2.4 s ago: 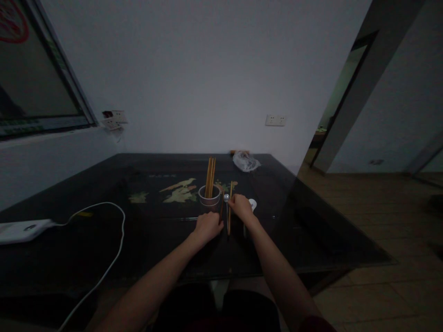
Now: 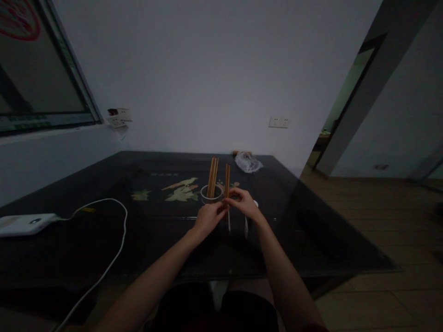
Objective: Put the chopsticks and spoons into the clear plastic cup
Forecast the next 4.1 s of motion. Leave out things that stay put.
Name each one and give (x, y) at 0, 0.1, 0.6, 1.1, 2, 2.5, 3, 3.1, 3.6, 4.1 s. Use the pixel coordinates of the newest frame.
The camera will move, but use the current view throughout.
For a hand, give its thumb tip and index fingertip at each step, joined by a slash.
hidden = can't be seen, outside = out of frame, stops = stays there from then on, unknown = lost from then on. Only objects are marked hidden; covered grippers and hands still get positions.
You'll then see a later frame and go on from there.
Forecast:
pair of wooden chopsticks: (227, 187) (227, 188) (228, 190) (229, 190) (237, 190) (230, 164) (219, 175) stops
left hand: (226, 210)/(227, 209) (226, 211)/(227, 209) (226, 211)/(228, 209) (227, 212)/(227, 212) (203, 191)/(200, 181) (215, 211)/(204, 186) (214, 210)/(208, 191) stops
right hand: (225, 200)/(226, 198) (225, 200)/(225, 197) (226, 198)/(226, 197) (226, 198)/(226, 197) (238, 185)/(237, 184) (228, 164)/(229, 163) (216, 177)/(217, 175) (216, 178)/(217, 176) (216, 181)/(216, 178) (216, 178)/(217, 180)

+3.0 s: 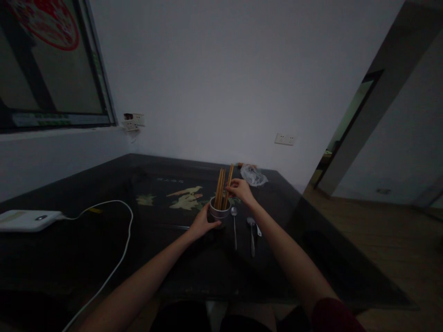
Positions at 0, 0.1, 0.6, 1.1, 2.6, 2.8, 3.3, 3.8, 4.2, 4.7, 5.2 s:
left hand: (220, 222)/(215, 201) (220, 222)/(215, 201) (221, 222)/(216, 201) (221, 222)/(216, 202) (221, 222)/(216, 203) (221, 222)/(216, 202) (221, 222)/(216, 200) (201, 196)/(198, 187) (236, 228)/(239, 226) (260, 225)/(256, 229) (260, 222)/(256, 215)
right hand: (225, 188)/(226, 186) (225, 189)/(225, 187) (224, 193)/(224, 189) (224, 189)/(226, 191) (223, 187)/(225, 186) (233, 186)/(234, 186) (259, 203)/(254, 210) (260, 203)/(255, 212) (262, 203)/(257, 212) (271, 201)/(264, 209) (272, 200)/(265, 209)

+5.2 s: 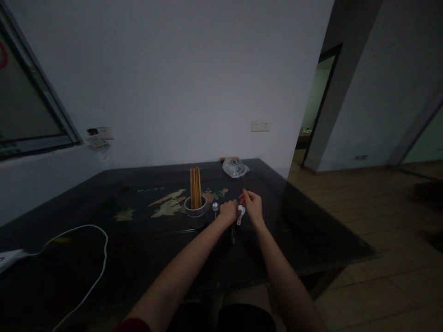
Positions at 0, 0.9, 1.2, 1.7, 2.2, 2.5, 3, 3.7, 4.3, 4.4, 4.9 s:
white soup spoon: (240, 214) (242, 214) (243, 215) (218, 234) (185, 202) (177, 195) (183, 195) (191, 200) (192, 203) stops
left hand: (240, 212)/(236, 206) (242, 211)/(239, 208) (242, 210)/(240, 207) (226, 227)/(220, 228) (187, 195)/(188, 195) (175, 189)/(176, 189) (177, 190)/(177, 192) (188, 197)/(189, 200) (189, 201)/(190, 203) stops
right hand: (243, 189)/(240, 198) (244, 188)/(241, 198) (246, 187)/(242, 197) (244, 188)/(240, 197) (212, 209)/(212, 200) (199, 225)/(199, 197) (194, 221)/(200, 196) stops

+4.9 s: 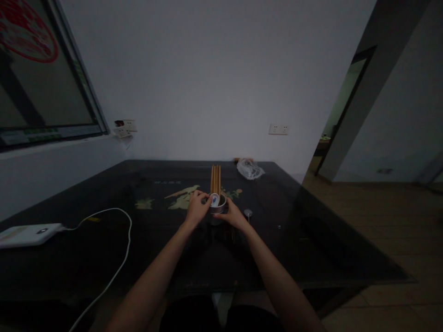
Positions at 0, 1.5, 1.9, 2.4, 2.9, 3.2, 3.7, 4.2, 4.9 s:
short metal spoon: (248, 219) (248, 219) (248, 219) (249, 224) (247, 223) (248, 222) (237, 205) (236, 203) (238, 195)
left hand: (211, 197)/(211, 199) (204, 192)/(207, 191) (212, 197)/(214, 197) (244, 241)/(249, 239) (248, 254)/(256, 246) (247, 248)/(255, 245) (236, 222)/(237, 225) (236, 223)/(233, 224) (232, 216)/(232, 225)
right hand: (214, 217)/(219, 195) (230, 209)/(233, 196) (247, 206)/(250, 207) (246, 221)/(251, 217) (247, 221)/(249, 220) (247, 218)/(247, 217) (236, 197)/(239, 197) (235, 196)/(240, 194) (239, 192)/(239, 193)

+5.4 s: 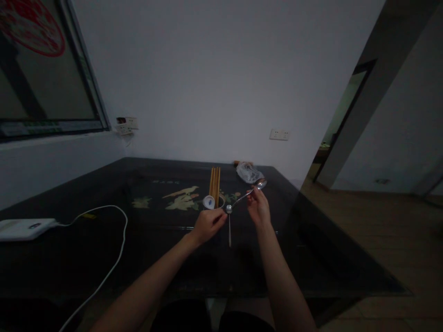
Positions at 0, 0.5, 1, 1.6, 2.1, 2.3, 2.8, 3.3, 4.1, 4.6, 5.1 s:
short metal spoon: (246, 195) (228, 187) (220, 196) stops
long metal spoon: (230, 225) (230, 225) (230, 225) (230, 225) (230, 225) (230, 225) (230, 225) (230, 225) (231, 233) (236, 236) (234, 209)
left hand: (226, 214)/(222, 223) (214, 212)/(204, 193) (217, 216)/(209, 198) (217, 216)/(209, 199) (216, 215)/(207, 197) (214, 212)/(203, 193) (208, 208)/(204, 192) (239, 218)/(242, 213) (237, 214)/(238, 216) (243, 216)/(245, 217) (237, 194)/(234, 197)

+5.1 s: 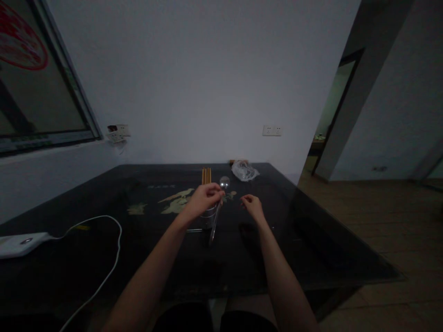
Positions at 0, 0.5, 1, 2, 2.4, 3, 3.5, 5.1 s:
long metal spoon: (217, 209) (191, 186) (192, 186) (204, 190) (207, 193) stops
left hand: (225, 195)/(223, 197) (186, 177)/(184, 176) (190, 181)/(189, 180) (206, 190)/(206, 191) (207, 192)/(206, 194) (204, 190)/(204, 196) (205, 192)/(204, 197) (194, 208)/(201, 205)
right hand: (242, 198)/(240, 200) (216, 222)/(216, 203) (207, 221)/(212, 198) (204, 223)/(210, 202) (204, 222)/(209, 202) (205, 222)/(209, 202) (205, 222)/(209, 203) (203, 228)/(209, 205)

